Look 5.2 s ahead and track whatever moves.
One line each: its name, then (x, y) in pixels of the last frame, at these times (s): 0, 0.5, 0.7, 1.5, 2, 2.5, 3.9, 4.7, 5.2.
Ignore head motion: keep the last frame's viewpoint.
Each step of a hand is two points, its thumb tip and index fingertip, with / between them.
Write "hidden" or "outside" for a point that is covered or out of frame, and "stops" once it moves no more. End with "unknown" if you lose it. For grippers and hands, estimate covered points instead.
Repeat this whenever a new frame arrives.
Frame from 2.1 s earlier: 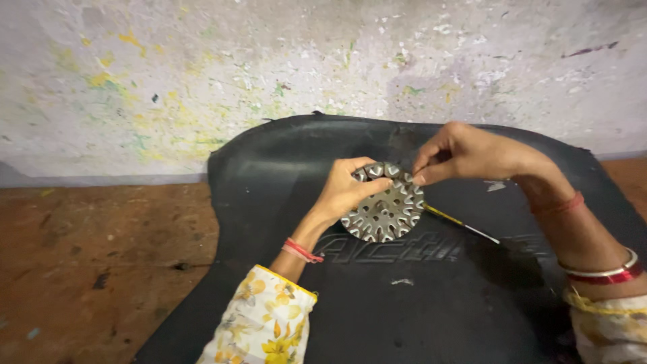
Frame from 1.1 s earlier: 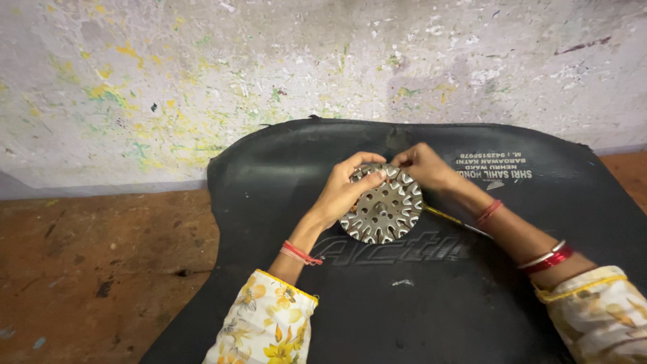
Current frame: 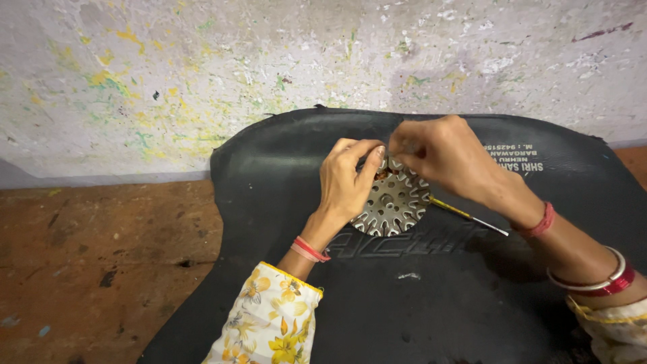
left hand: (381, 150)/(379, 145) (378, 149)/(384, 162) (393, 168)/(387, 174) (395, 177)/(390, 173) (398, 179)/(392, 169) (387, 164)/(394, 156) (387, 157)/(391, 166) stops
right hand: (400, 160)/(396, 147) (408, 197)/(397, 189) (440, 219)/(429, 214) (417, 147)/(414, 140) (406, 155)/(402, 150) (395, 172)/(391, 173) (533, 118)/(531, 119) (482, 154)/(485, 149) (498, 175)/(502, 170)

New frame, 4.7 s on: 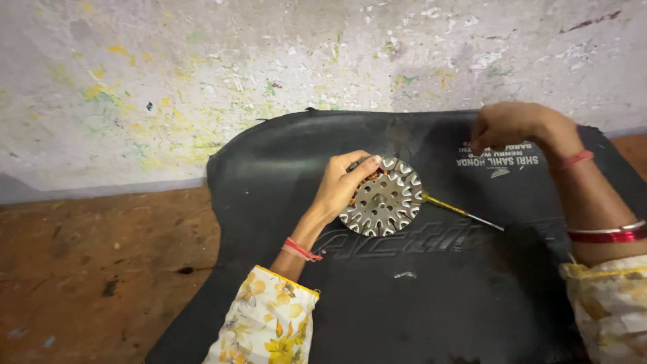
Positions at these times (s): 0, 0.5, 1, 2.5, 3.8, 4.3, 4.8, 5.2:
left hand: (376, 160)/(381, 169) (376, 160)/(382, 169) (379, 160)/(384, 172) (365, 148)/(373, 142) (386, 180)/(381, 176) (386, 182)/(380, 174) (383, 176)/(383, 153) (371, 151)/(378, 153)
right hand: (476, 150)/(480, 146) (494, 171)/(498, 165) (438, 193)/(413, 171) (394, 140)/(394, 135) (424, 194)/(410, 187) (409, 144)/(408, 137) (388, 152)/(388, 151) (393, 147)/(397, 146)

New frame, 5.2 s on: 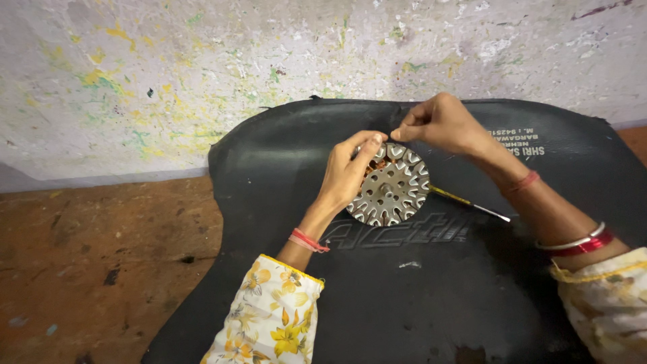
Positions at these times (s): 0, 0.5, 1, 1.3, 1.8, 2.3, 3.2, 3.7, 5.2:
left hand: (377, 139)/(384, 142) (367, 135)/(378, 140) (384, 152)/(389, 147) (391, 168)/(389, 159) (393, 167)/(390, 158) (379, 142)/(387, 143) (368, 133)/(376, 139) (392, 168)/(391, 153) (371, 153)/(382, 127)
right hand: (399, 136)/(403, 136) (400, 159)/(391, 152) (420, 196)/(401, 194) (419, 148)/(413, 141) (407, 141)/(405, 136) (402, 139)/(410, 135) (390, 149)/(391, 147) (417, 180)/(405, 169) (394, 134)/(399, 135)

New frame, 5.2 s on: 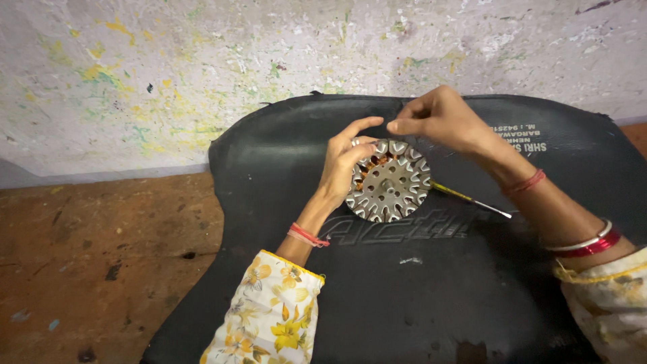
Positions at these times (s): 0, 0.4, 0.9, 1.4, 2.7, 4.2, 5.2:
left hand: (370, 149)/(382, 123) (372, 139)/(377, 127) (378, 144)/(388, 143) (390, 162)/(391, 147) (382, 156)/(391, 143) (384, 160)/(388, 156) (364, 140)/(373, 140)
right hand: (394, 130)/(398, 131) (392, 139)/(389, 133) (402, 176)/(389, 167) (427, 153)/(424, 145) (402, 160)/(391, 160) (505, 60)/(501, 71) (449, 97)/(446, 86)

